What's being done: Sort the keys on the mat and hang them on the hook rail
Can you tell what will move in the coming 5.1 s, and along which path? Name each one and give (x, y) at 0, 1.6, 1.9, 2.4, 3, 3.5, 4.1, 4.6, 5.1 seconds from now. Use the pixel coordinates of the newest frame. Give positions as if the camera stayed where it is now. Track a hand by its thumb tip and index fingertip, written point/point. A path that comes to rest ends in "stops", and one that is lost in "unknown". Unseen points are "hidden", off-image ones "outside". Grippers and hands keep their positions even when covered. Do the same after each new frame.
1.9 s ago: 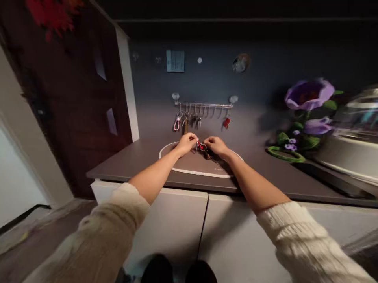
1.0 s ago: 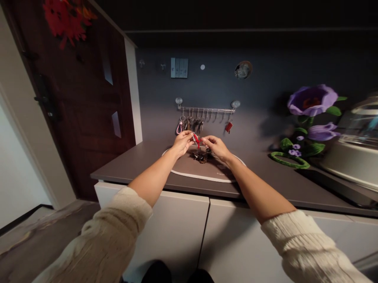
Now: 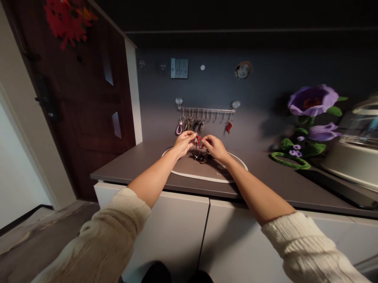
key bunch with red strap: (198, 142) (215, 129) (213, 123) (207, 122) (207, 125) stops
left hand: (197, 133)/(193, 134) (197, 143)/(196, 148) (195, 143)/(194, 148) (194, 143)/(194, 148) (194, 142)/(193, 148) (194, 142)/(193, 148) (195, 143)/(194, 148) (196, 143)/(195, 147) (195, 143)/(196, 145)
right hand: (202, 140)/(202, 143) (215, 128)/(216, 128) (213, 120)/(213, 120) (209, 118)/(208, 118) (209, 124)/(207, 125) (205, 129)/(206, 131) (212, 140)/(212, 138) (209, 152)/(212, 151) (207, 146)/(209, 146)

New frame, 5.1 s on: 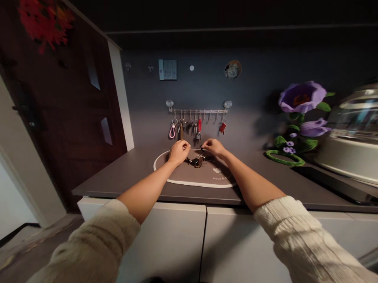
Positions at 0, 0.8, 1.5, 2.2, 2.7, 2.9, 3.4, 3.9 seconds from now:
small black-headed key: (203, 149) (191, 144) (188, 144) (191, 142) (205, 128) (206, 124) (205, 125) (205, 128)
left hand: (188, 145)/(190, 148) (189, 142)/(191, 144) (186, 138)/(188, 140) (188, 139)/(189, 141) (186, 141)/(187, 146) stops
right hand: (202, 147)/(204, 148) (192, 140)/(196, 141) (189, 144)/(189, 142) (192, 138)/(193, 140) (205, 123)/(207, 126) (209, 118)/(209, 119) (207, 121)/(207, 121) (209, 126)/(210, 126)

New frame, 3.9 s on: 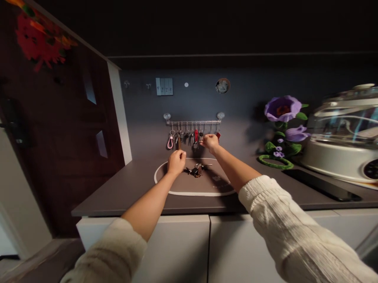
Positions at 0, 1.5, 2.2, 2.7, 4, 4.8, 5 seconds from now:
ring of silver and black keys: (201, 166) (202, 166) (204, 164) (204, 158) (198, 158) stops
left hand: (185, 153)/(186, 156) (191, 161)/(191, 163) (191, 160)/(191, 162) (192, 160)/(193, 162) (190, 153)/(191, 155) stops
right hand: (205, 136)/(206, 136) (204, 164)/(203, 165) (204, 156)/(204, 159) (204, 150)/(206, 152) (204, 153)/(203, 152) (197, 156)/(198, 156) (199, 154)/(201, 155)

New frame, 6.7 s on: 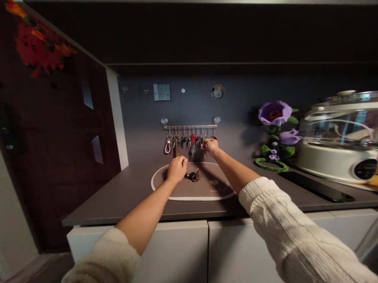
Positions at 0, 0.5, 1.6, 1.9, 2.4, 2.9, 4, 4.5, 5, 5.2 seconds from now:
large dark key bunch: (193, 176) (193, 176) (189, 175) (193, 175) (192, 171) (190, 168) (203, 157) (206, 151) (208, 146) (209, 146)
right hand: (204, 141)/(204, 141) (199, 152)/(199, 153) (190, 175)/(189, 175) (192, 169)/(193, 169) (192, 159)/(194, 161) (192, 159)/(193, 160) (203, 147)/(205, 149) unknown

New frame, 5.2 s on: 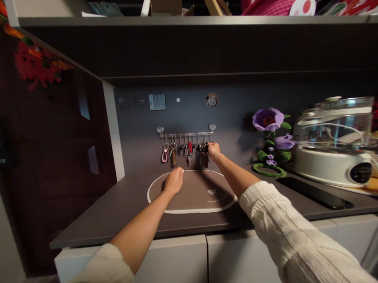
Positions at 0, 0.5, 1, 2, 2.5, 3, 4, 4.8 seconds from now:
large dark key bunch: (205, 153) (204, 154) (204, 154) (204, 154) (204, 151) (202, 150) (198, 147) (194, 181)
pink loop keychain: (164, 155) (164, 155) (164, 155) (164, 155) (168, 151) (172, 148) (179, 146) (189, 194)
keys with brown strap: (174, 156) (174, 156) (174, 156) (174, 156) (174, 157) (178, 149) (184, 149) hidden
key with red tag: (210, 147) (210, 147) (210, 147) (210, 147) (211, 146) (209, 143) (203, 134) (184, 177)
small silver key bunch: (180, 150) (180, 150) (180, 150) (180, 150) (180, 150) (182, 149) (185, 152) (174, 174)
left hand: (182, 170)/(184, 175) (183, 172)/(184, 174) (187, 182)/(173, 156) (171, 169)/(156, 158) (178, 150)/(170, 147) (183, 145)/(176, 145) (179, 135)/(180, 139) (191, 192)/(192, 181)
right hand: (206, 142)/(207, 144) (207, 152)/(208, 153) (204, 168)/(208, 150) (209, 161)/(215, 150) (202, 147)/(211, 142) unknown

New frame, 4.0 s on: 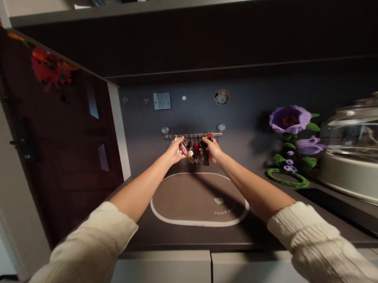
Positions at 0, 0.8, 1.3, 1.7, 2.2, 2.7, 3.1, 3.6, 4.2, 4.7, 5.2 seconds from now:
key bunch with red strap: (197, 149) (196, 151) (195, 145) (191, 182) (191, 182) (191, 182) (191, 182) hidden hidden hidden hidden
large dark key bunch: (204, 153) (198, 191) stops
pink loop keychain: (184, 149) (193, 201) (186, 194) stops
key with red tag: (210, 137) (188, 183) (188, 183) (188, 183) (188, 183) (188, 183) (188, 183) hidden hidden hidden hidden
small silver key bunch: (191, 155) (179, 177) (179, 177) (178, 179) (177, 180) (175, 181) (175, 181) (175, 181) (178, 180) (178, 179) (176, 175)
left hand: (184, 137)/(185, 141) (195, 200)/(197, 186) (190, 189)/(187, 183) (181, 182)/(180, 174) (164, 167)/(161, 190) (156, 173)/(157, 197) (163, 165)/(163, 182) (171, 169)/(172, 170) (178, 180)/(178, 180) (177, 178)/(178, 179) (174, 171)/(177, 173)
right hand: (203, 138)/(204, 138) (195, 150)/(197, 150) (196, 146)/(194, 145) (204, 181)/(200, 177) (210, 161)/(215, 184) (224, 169)/(224, 193) (205, 166)/(209, 186) (182, 166)/(182, 166) (185, 177)/(182, 177) (184, 179)/(182, 179) (180, 175)/(179, 173)

